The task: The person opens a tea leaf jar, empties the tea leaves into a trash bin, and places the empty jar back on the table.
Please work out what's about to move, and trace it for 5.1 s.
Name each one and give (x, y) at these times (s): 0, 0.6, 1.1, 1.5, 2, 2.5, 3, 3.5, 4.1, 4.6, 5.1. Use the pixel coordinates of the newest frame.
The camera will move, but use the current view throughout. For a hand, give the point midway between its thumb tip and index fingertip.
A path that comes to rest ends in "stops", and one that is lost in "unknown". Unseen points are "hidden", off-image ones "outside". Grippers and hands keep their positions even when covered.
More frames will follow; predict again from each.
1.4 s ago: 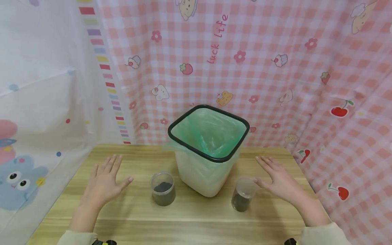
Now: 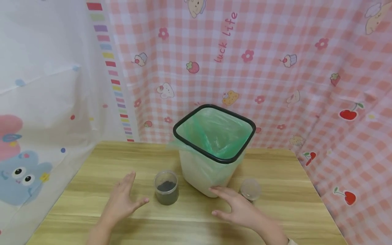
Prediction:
wide clear tea jar: (167, 190) (167, 190) (166, 189) (165, 189) (163, 188) (163, 190) (168, 194) (169, 195) (172, 197) (178, 204) (182, 206)
clear round jar lid: (166, 181) (166, 181) (166, 180) (165, 181) (164, 182) (164, 183) (168, 188) (171, 188) (175, 189) (184, 197) (192, 199)
left hand: (143, 182) (155, 188) (163, 186) (165, 183) (164, 185) (165, 186) (171, 192) (172, 192) (174, 188) (184, 197) (190, 197)
right hand: (209, 196) (182, 186) (171, 177) (165, 176) (165, 177) (163, 179) (166, 187) (166, 184) (167, 183) (176, 191) (185, 190)

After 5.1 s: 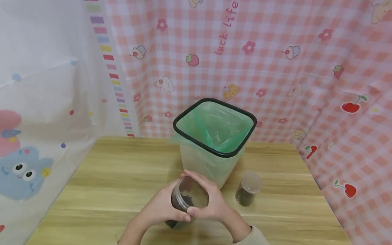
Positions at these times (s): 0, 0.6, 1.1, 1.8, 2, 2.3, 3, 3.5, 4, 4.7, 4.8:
wide clear tea jar: (183, 201) (186, 195) (189, 194) (187, 215) (188, 215) (188, 207) (192, 201) (194, 204) (194, 204) (195, 199) (195, 200)
clear round jar lid: (193, 194) (199, 189) (202, 189) (204, 210) (205, 210) (202, 203) (205, 196) (207, 201) (208, 201) (208, 195) (208, 196)
left hand: (191, 192) (190, 189) (192, 190) (194, 206) (196, 206) (194, 201) (195, 198) stops
right hand: (186, 185) (198, 179) (198, 183) (200, 206) (201, 205) (207, 191) (203, 190) (204, 195) (208, 192) (205, 186) (203, 187)

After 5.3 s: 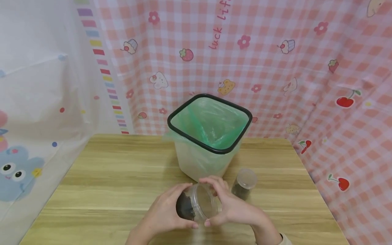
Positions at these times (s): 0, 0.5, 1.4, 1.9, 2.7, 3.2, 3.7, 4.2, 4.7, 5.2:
right hand: (201, 196) (207, 182) (198, 191) (201, 199) (200, 187) (200, 194) (204, 188) (203, 188) (202, 192) (204, 194)

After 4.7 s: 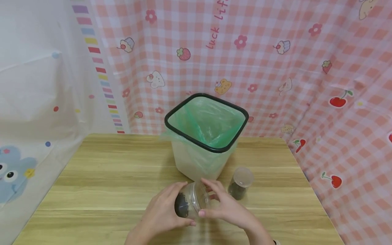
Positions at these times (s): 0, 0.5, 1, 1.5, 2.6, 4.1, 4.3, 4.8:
wide clear tea jar: (188, 202) (190, 205) (188, 200) (189, 201) (190, 205) (177, 200) stops
clear round jar lid: (201, 198) (203, 201) (201, 196) (203, 197) (207, 202) (213, 206) (213, 206) (210, 210)
left hand: (192, 199) (193, 200) (191, 197) (192, 198) (194, 202) (180, 197) stops
right hand: (199, 191) (202, 193) (203, 188) (202, 190) (203, 198) (209, 202) (209, 202) (207, 205)

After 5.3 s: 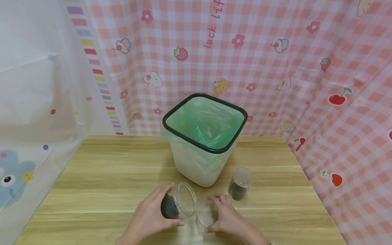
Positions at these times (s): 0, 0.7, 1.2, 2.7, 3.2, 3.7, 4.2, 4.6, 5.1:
wide clear tea jar: (178, 202) (178, 202) (178, 202) (179, 202) (180, 204) (180, 203) (173, 193) (164, 177) (162, 146)
left hand: (179, 199) (180, 199) (180, 198) (180, 199) (181, 201) (181, 200) (174, 191) (166, 175) (163, 146)
right hand: (204, 209) (201, 213) (202, 214) (211, 184) (234, 145) (230, 138) stops

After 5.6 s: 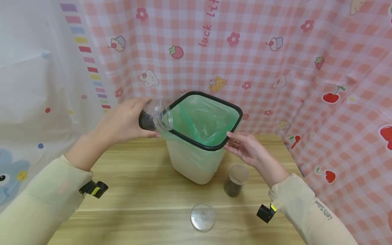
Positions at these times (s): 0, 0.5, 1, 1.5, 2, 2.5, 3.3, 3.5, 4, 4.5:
wide clear tea jar: (156, 118) (159, 114) (159, 107) (165, 104) (167, 103) (170, 105) (172, 109) (174, 109) stops
left hand: (157, 118) (161, 114) (160, 108) (165, 105) (167, 103) (170, 107) (173, 111) stops

